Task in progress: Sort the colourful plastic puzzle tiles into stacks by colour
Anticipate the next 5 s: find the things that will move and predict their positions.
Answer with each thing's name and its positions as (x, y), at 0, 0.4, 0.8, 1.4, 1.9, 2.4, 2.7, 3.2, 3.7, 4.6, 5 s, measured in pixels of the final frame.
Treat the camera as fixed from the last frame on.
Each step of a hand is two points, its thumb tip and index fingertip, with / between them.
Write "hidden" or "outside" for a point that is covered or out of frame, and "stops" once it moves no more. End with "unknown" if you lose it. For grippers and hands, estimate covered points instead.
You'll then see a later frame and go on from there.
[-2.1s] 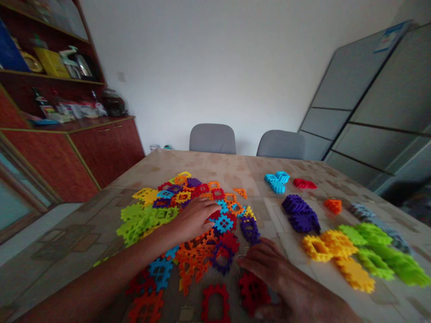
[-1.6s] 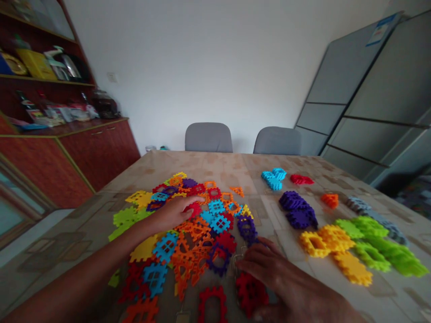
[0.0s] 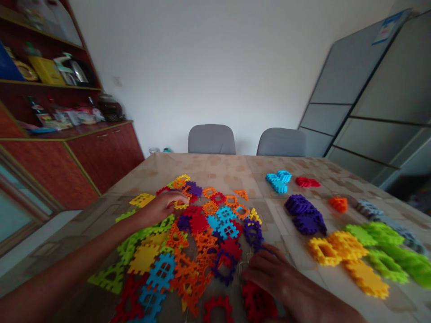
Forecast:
red lattice puzzle tile: (191, 212) (190, 211) (202, 222) (238, 295) (257, 301) stops
left hand: (184, 205)/(189, 208) (188, 218)/(201, 203) (202, 234)/(212, 207) outside/(250, 257) outside/(245, 277) (221, 306)/(232, 291) (225, 314)/(229, 283) (202, 225)/(207, 210) (223, 203)/(226, 197) unknown
right hand: outside/(240, 283) outside/(241, 287) outside/(238, 285) (268, 277)/(256, 255) outside/(248, 264) (257, 316)/(238, 280) (258, 305)/(238, 277) (249, 301)/(236, 277) (245, 307)/(238, 279) (250, 305)/(235, 275) (249, 303)/(236, 276)

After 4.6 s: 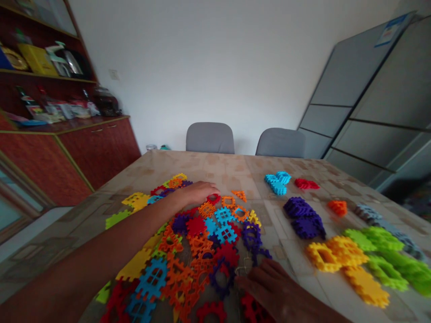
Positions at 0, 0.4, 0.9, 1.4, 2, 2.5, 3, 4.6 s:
red open-frame puzzle tile: (213, 198) (213, 198) (211, 199) (210, 194) (209, 187) (208, 196) (194, 208) outside
right hand: (247, 315)/(232, 282) (246, 312)/(232, 283) outside/(234, 284) outside/(234, 281) outside/(235, 280) outside/(234, 281) outside/(235, 281) outside/(233, 274)

